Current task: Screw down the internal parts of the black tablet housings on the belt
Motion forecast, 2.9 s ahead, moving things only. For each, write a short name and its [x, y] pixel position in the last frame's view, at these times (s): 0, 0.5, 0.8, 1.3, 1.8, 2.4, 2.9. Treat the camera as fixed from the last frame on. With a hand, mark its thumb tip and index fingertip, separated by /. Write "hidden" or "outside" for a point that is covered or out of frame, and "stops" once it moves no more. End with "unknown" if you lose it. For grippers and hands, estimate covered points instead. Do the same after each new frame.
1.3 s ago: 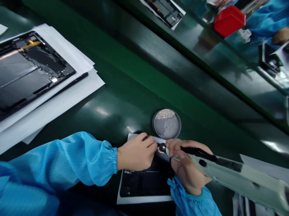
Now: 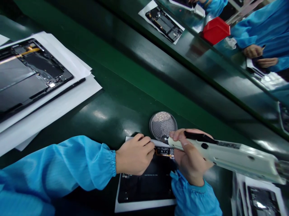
white electric screwdriver: [224, 154] [232, 160] [224, 173] [215, 168] [286, 181] outside outside
black tablet housing on white paper sheet: [149, 176] [149, 176] [149, 176] [149, 176] [149, 176] [149, 176] [176, 150]
left hand: [153, 156]/[152, 150] [152, 155]/[150, 151] [152, 155]/[149, 152] [151, 156]/[148, 153] [149, 151]/[146, 149] [139, 138]/[141, 139] [169, 104]/[166, 108]
right hand: [181, 138]/[189, 131] [189, 143]/[198, 134] [183, 155]/[190, 146] [174, 153]/[179, 144] unknown

